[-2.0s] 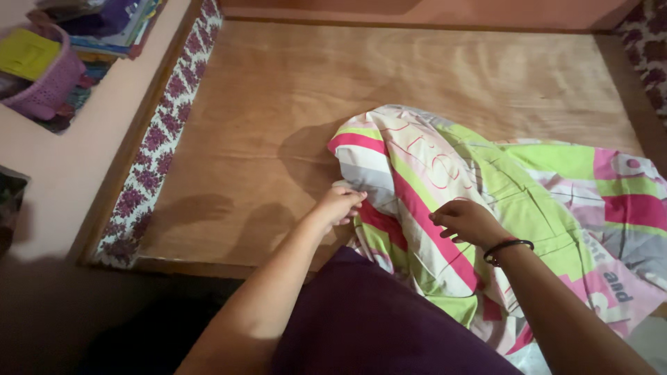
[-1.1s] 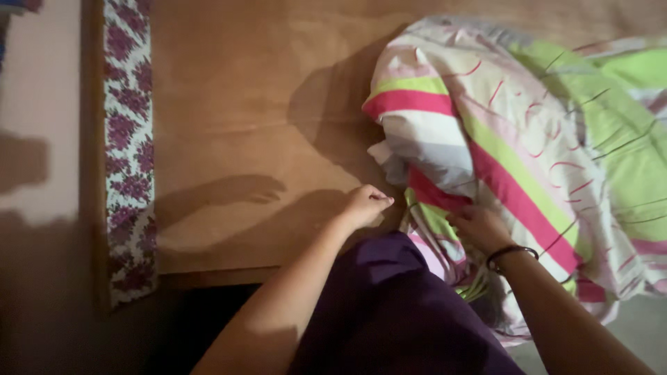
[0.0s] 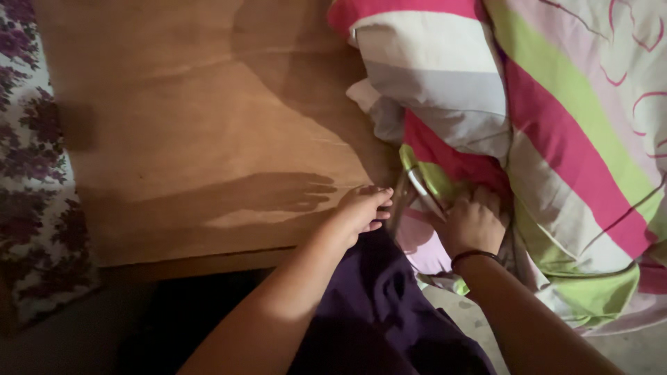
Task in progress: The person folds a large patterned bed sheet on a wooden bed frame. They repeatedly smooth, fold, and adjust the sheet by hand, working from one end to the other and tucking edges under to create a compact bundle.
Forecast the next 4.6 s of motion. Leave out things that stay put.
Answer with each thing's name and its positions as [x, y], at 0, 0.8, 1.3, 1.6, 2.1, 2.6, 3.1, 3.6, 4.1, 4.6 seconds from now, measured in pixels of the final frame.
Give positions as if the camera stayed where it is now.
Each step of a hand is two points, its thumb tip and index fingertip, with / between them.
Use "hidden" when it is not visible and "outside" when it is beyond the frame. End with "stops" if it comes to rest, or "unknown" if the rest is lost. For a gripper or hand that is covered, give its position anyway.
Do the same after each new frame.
pink, green and white patterned bed sheet: [552, 135] [551, 158] [563, 150] [570, 136] [567, 139] [570, 137] [574, 135] [561, 130] [555, 138] [555, 129]
left hand: [389, 191]/[388, 196] [442, 175]/[404, 147] [441, 130]/[420, 126] [502, 137]/[469, 116] [440, 122]/[405, 81] [453, 125]/[438, 73] [451, 148]/[429, 151] [467, 130]/[443, 150] [481, 237]/[475, 182] [426, 247]/[421, 221]
right hand: [424, 214]/[462, 200] [446, 194]/[460, 181] [450, 206]/[474, 179] [486, 163]/[539, 159] [497, 125]/[524, 95] [504, 128]/[526, 94] [495, 158]/[531, 146] [425, 228]/[503, 179] [510, 198]/[518, 201] [522, 194]/[526, 194]

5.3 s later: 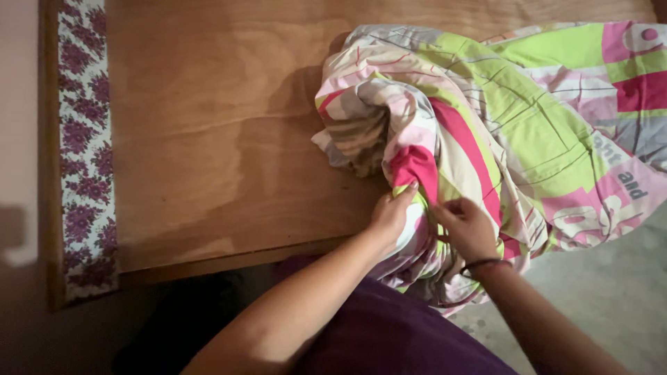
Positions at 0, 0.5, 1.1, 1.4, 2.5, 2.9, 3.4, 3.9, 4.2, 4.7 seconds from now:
pink, green and white patterned bed sheet: [495, 146] [491, 153] [421, 131] [362, 139] [449, 141] stops
left hand: [413, 184]/[422, 189] [441, 142]/[449, 154] unknown
right hand: [436, 207]/[441, 209] [415, 206]/[437, 186] outside outside outside outside outside outside/[666, 54] outside outside

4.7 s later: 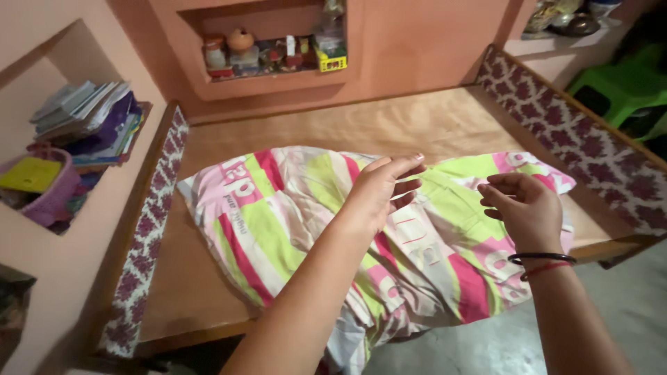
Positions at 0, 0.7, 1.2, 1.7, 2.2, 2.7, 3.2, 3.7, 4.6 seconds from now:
left hand: [416, 158]/[414, 163] [646, 158]/[642, 166] [634, 137]/[644, 144] [592, 112]/[600, 123] [584, 87]/[597, 91] [619, 78]/[628, 84] [570, 89]/[574, 94] [502, 112]/[502, 117] [492, 130]/[490, 134]
right hand: [485, 186]/[490, 183] outside outside outside outside [665, 78]/[657, 84] [588, 110]/[585, 114] [521, 136]/[522, 138] [503, 161]/[498, 152]

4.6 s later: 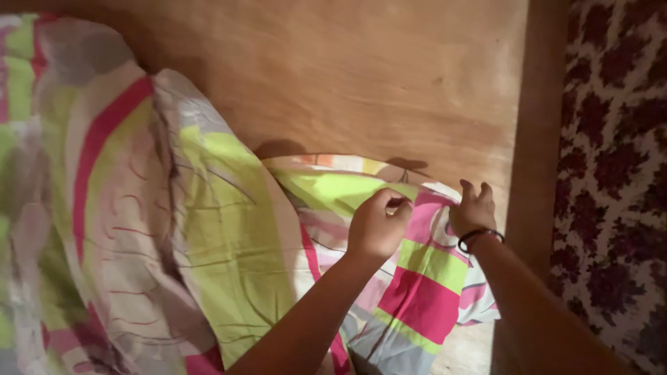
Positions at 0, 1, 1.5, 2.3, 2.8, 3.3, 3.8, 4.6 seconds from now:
pink, green and white patterned bed sheet: [208, 229] [219, 231] [169, 258] [114, 326] outside [240, 175] stops
left hand: [408, 205]/[406, 204] [428, 208]/[416, 223] [378, 221]/[377, 221] [373, 293]/[373, 260] outside outside/[653, 276] outside/[524, 350] unknown
right hand: [454, 206]/[465, 180] [420, 209]/[428, 184] [389, 301]/[401, 269] [326, 218]/[336, 191] outside outside [609, 351]/[595, 314] outside

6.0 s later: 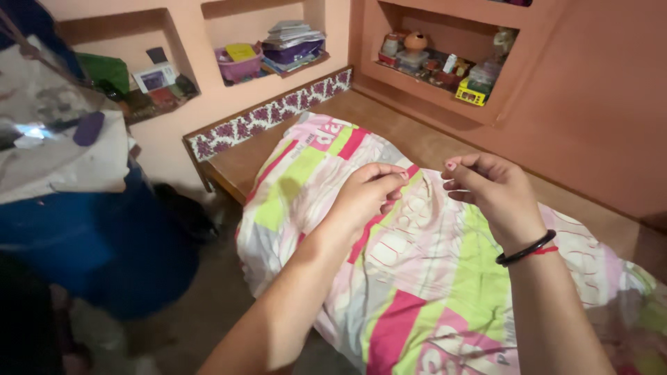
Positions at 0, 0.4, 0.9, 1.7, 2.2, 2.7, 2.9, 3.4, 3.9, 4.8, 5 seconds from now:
pink, green and white patterned bed sheet: [417, 255] [417, 255] [417, 255] [417, 255] [417, 255] [417, 255] [417, 255] [417, 255] [417, 255] [388, 222] [385, 210]
left hand: [402, 179]/[405, 177] [309, 151]/[315, 151] [206, 129]/[215, 128] [199, 69]/[204, 71] [210, 53]/[211, 52] [216, 40]/[219, 40] [230, 55]/[232, 56] [266, 98]/[270, 105] [284, 139]/[291, 155] [279, 166]/[277, 172] [273, 162]/[276, 169]
right hand: [457, 169]/[450, 168] [351, 141]/[349, 140] [267, 121]/[266, 121] [258, 50]/[257, 54] [276, 52]/[275, 56] [276, 46]/[281, 49] [277, 62]/[282, 68] [293, 104]/[296, 110] [296, 159]/[306, 163] [299, 178]/[313, 181] [290, 155]/[302, 161]

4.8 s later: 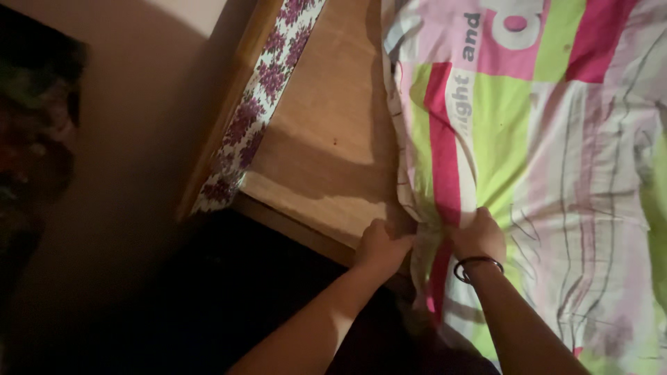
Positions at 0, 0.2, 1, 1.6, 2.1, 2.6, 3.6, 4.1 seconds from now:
pink, green and white patterned bed sheet: [542, 187] [575, 196] [631, 257] [654, 241] outside [658, 183] [603, 195] [653, 210]
left hand: [415, 237]/[390, 226] [447, 280]/[406, 240] [539, 296]/[538, 264] [530, 285]/[531, 237] [665, 65]/outside [386, 202]/[358, 177] [392, 244]/[376, 224] [404, 308]/[413, 220]
right hand: [446, 226]/[473, 221] [464, 232]/[483, 224] [523, 186]/[575, 156] [599, 96]/[579, 91] outside [494, 155]/[481, 153] [443, 199]/[446, 189] [538, 257]/[521, 214]

